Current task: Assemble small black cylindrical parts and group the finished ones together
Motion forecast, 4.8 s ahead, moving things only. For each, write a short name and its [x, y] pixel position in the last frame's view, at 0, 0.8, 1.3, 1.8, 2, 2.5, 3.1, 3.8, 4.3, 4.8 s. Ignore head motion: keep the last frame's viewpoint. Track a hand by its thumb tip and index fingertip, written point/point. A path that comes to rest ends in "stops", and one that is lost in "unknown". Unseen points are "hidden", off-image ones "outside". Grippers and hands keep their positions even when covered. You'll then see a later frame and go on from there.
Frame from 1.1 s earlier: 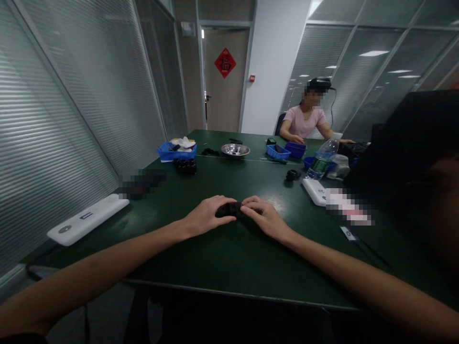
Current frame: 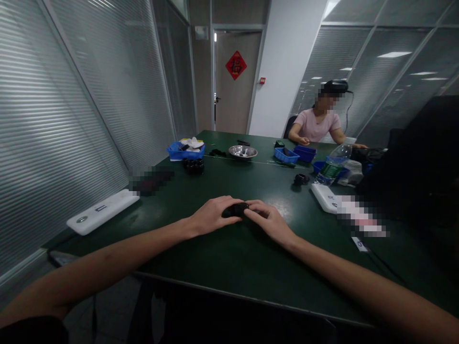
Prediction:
right hand: [246, 212]/[243, 215] [246, 215]/[243, 213] [248, 211]/[248, 206] stops

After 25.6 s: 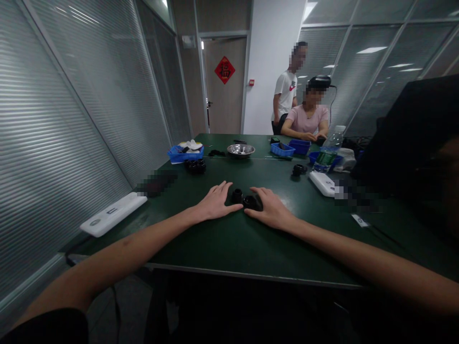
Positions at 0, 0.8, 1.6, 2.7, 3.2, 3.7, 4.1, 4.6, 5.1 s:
black cylindrical part: [237, 196] [237, 196] [235, 195] [241, 196] [257, 185] [274, 174] [288, 166] stops
black cylindrical part: [250, 202] [249, 202] [250, 201] [246, 204] [261, 192] [275, 179] [285, 169] stops
left hand: [241, 205]/[234, 186] [238, 207]/[232, 188] [240, 202]/[239, 192] [242, 210]/[240, 192] [241, 207]/[239, 192] [241, 206]/[240, 193] [209, 174]/[210, 169] [196, 174]/[192, 164] [194, 173]/[190, 165]
right hand: [247, 210]/[250, 191] [247, 210]/[252, 191] [251, 207]/[251, 198] [252, 209]/[239, 195] [280, 178]/[279, 166] [280, 174]/[281, 163] [262, 187]/[259, 173] [227, 304]/[206, 288] [227, 298]/[209, 285]

